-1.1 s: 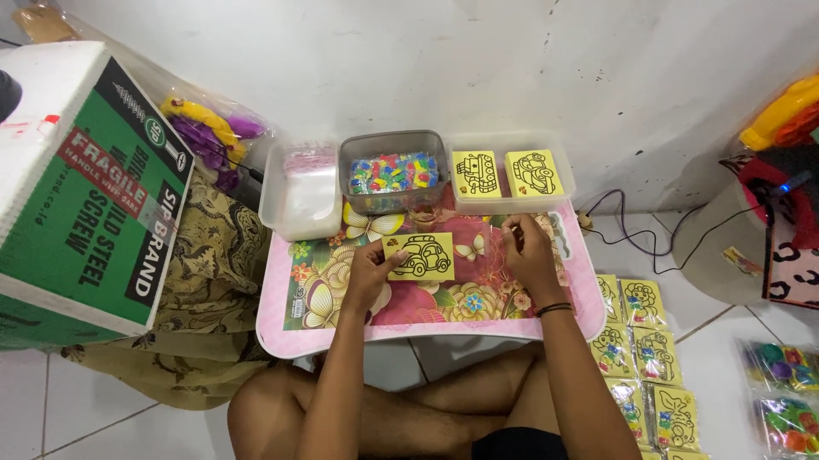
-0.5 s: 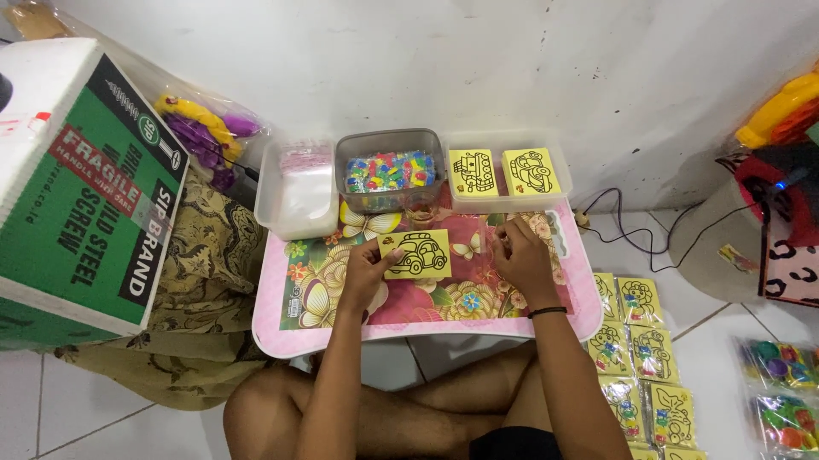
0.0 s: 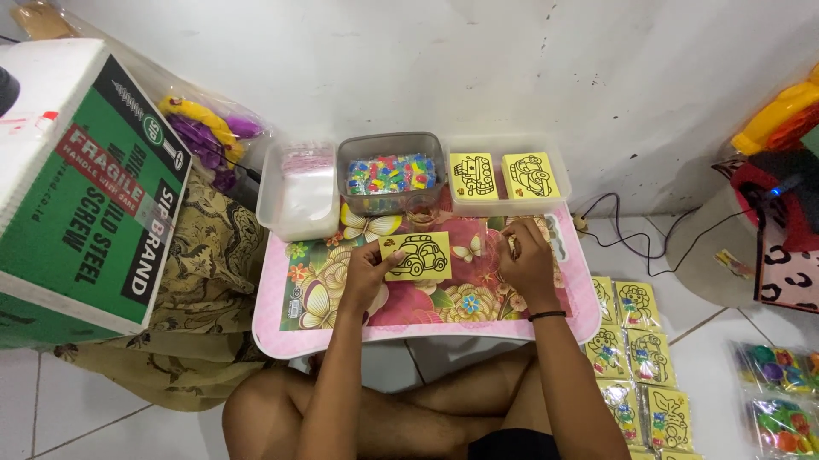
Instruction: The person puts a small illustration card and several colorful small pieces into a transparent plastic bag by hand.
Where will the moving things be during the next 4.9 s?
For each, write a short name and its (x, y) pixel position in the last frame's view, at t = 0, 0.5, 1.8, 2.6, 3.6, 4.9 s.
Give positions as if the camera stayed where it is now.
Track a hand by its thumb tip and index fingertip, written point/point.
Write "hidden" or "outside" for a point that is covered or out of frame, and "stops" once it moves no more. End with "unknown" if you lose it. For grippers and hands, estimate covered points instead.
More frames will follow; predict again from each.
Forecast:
small transparent plastic bag: (509, 243) (503, 243) (509, 240) (510, 240) (507, 241) (478, 241)
left hand: (402, 251)/(405, 252) (402, 252)/(405, 251) (401, 253)/(406, 247) (401, 253)/(405, 245) (402, 252)/(406, 249) (397, 246)/(398, 236)

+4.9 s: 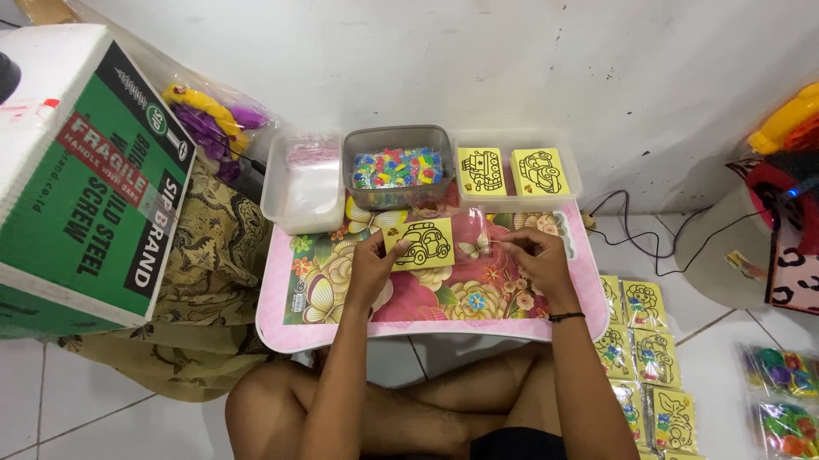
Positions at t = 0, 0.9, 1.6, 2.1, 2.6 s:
yellow car illustration card: (420, 244) (421, 252) (421, 254) (421, 269) (415, 271)
small transparent plastic bag: (486, 239) (474, 248) (472, 242) (459, 255) (445, 255)
left hand: (404, 242)/(406, 232) (406, 246)/(408, 237) (407, 250)/(411, 241) (406, 258)/(410, 264) (404, 258)/(406, 265)
right hand: (502, 247)/(502, 239) (477, 244)/(477, 238) (454, 245)/(459, 238) (444, 256)/(441, 248) (437, 255)/(438, 244)

